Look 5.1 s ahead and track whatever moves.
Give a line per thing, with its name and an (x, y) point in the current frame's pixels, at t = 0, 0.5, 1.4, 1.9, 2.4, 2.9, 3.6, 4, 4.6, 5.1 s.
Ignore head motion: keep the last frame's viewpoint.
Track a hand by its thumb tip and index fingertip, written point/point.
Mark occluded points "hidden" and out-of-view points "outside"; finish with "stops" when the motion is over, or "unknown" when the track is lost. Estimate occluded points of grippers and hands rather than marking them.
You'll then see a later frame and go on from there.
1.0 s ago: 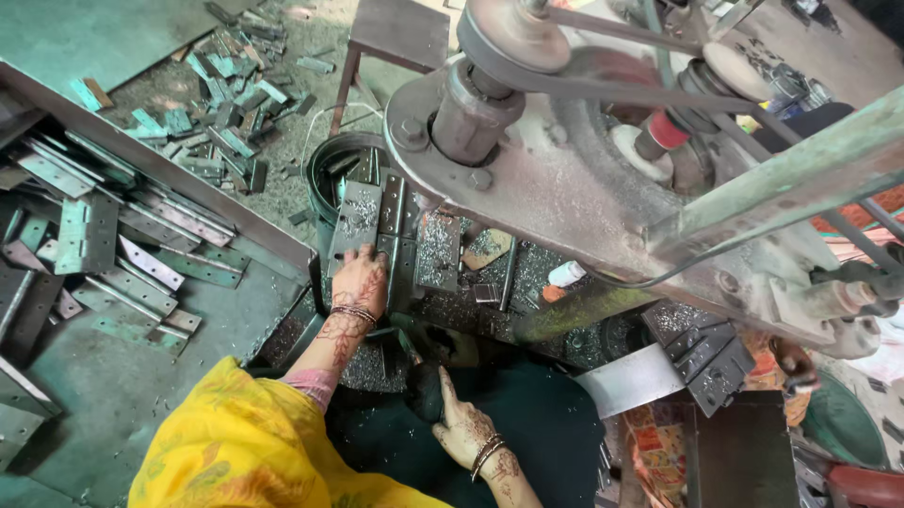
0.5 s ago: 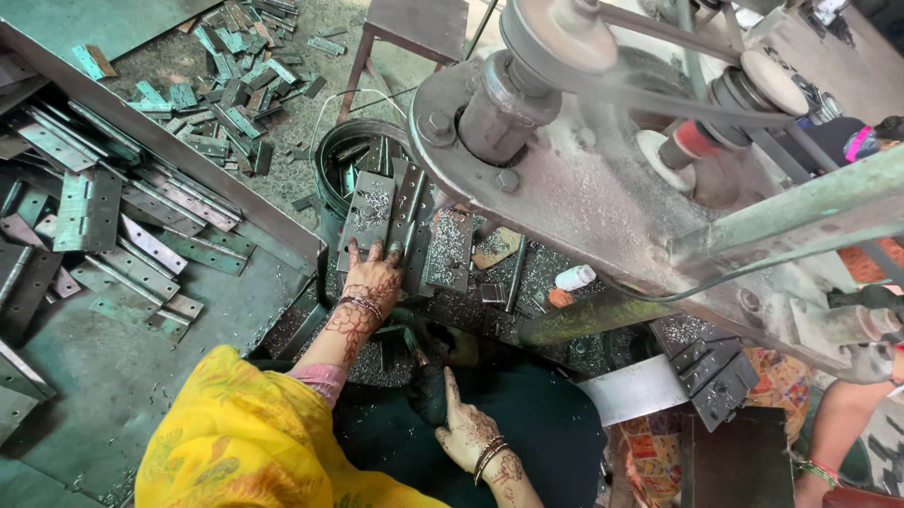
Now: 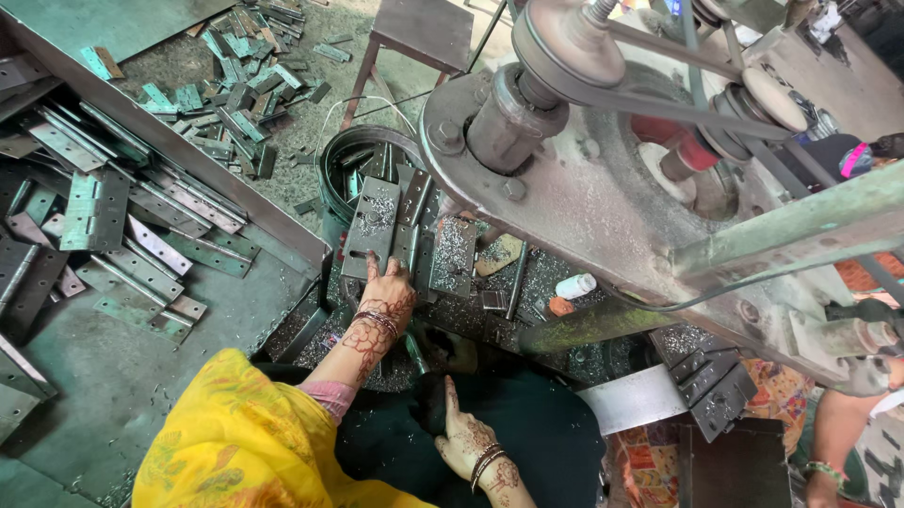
dark steel butt hinge: (414, 257) (413, 253) (412, 252) (413, 269) (416, 251) (413, 248) (414, 230) (412, 221) (414, 205) (420, 207)
drill press lever with black knob: (432, 402) (430, 397) (433, 391) (436, 392) (438, 393) (426, 410) (418, 406) (411, 416) (429, 393) (417, 419)
left hand: (403, 301)/(403, 291) (408, 297)/(403, 294) (408, 293)/(413, 272) (414, 309)/(411, 292) (409, 289)/(410, 280) (405, 288)/(405, 268) (405, 273)/(400, 265) (401, 261)/(401, 255) (399, 254)/(402, 235) (401, 248)/(403, 234)
right hand: (438, 443)/(453, 372) (440, 438)/(455, 370) (442, 430)/(453, 359) (443, 429)/(455, 357) (448, 433)/(459, 366) (432, 448)/(450, 381) (428, 446)/(444, 383) (423, 452)/(438, 386) (440, 435)/(449, 364) (422, 447)/(438, 383)

